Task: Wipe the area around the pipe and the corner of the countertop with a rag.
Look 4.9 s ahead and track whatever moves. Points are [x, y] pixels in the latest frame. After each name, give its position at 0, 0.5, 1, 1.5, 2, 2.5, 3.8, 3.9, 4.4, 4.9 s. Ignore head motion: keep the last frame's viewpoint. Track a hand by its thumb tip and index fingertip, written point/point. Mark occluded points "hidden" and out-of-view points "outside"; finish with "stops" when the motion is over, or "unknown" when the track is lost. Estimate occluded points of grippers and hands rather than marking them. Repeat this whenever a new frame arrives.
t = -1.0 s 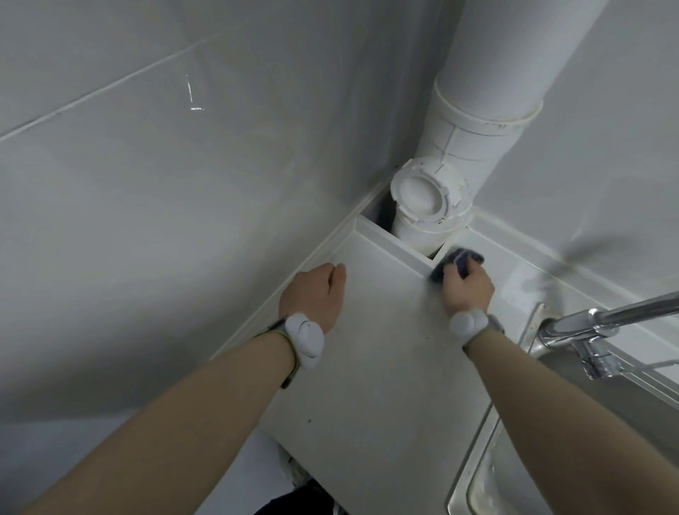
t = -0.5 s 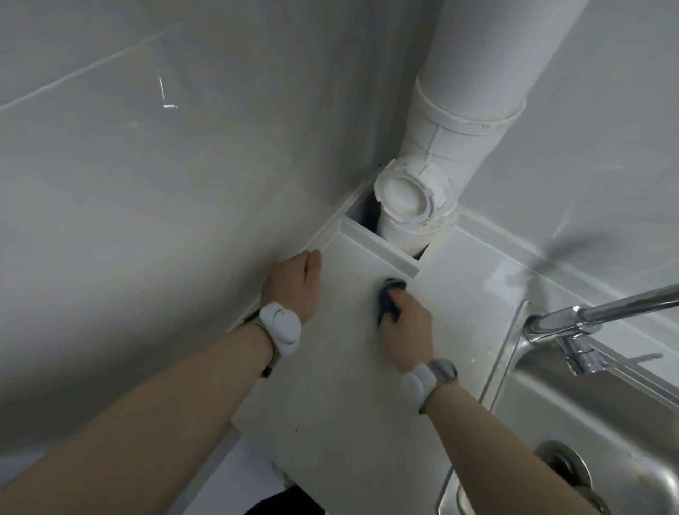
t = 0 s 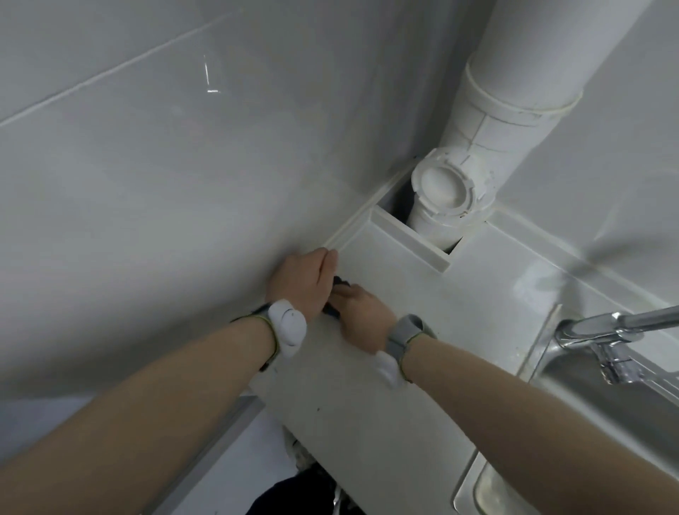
dark blue rag: [335, 294] [378, 258] [287, 350] [269, 372] [468, 302] [315, 365] [482, 235] [476, 241] [468, 269] [465, 258]
left hand: [333, 248]/[323, 273] [322, 252]/[313, 278] [327, 247]/[317, 274] [326, 242]/[315, 275] [364, 253]/[354, 285] [387, 245]/[372, 273] [375, 248]/[361, 276] [381, 248]/[365, 276] [426, 248]/[401, 273] [418, 244]/[397, 270]
right hand: [341, 313]/[325, 298] [385, 279]/[383, 271] [301, 356]/[289, 343] [278, 401]/[275, 377] [475, 318]/[477, 320] [322, 386]/[318, 376] [483, 240]/[484, 243] [474, 249]/[476, 255] [475, 275]/[471, 271] [451, 281]/[463, 263]

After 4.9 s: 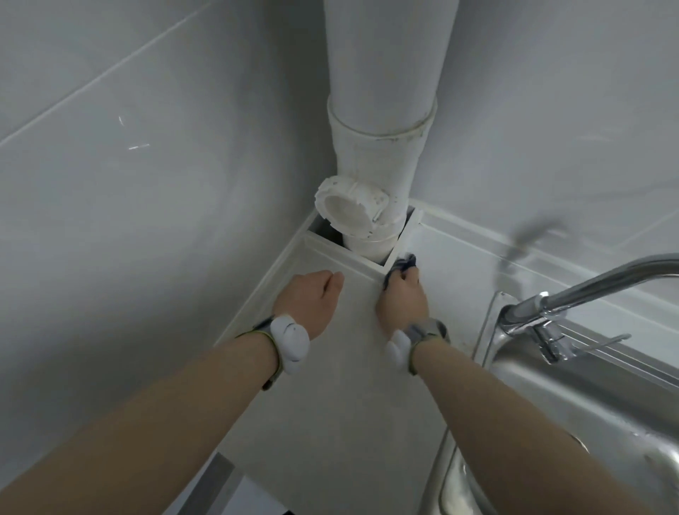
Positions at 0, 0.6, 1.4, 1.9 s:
dark blue rag: [401, 265] [478, 290] [480, 295] [408, 317]
left hand: [338, 269]/[323, 299] [412, 270]/[392, 296] [435, 295]/[408, 318] [398, 314]/[381, 340]
right hand: [392, 291]/[402, 270] [468, 321]/[466, 307] [469, 321]/[468, 306] [401, 348]/[397, 333]

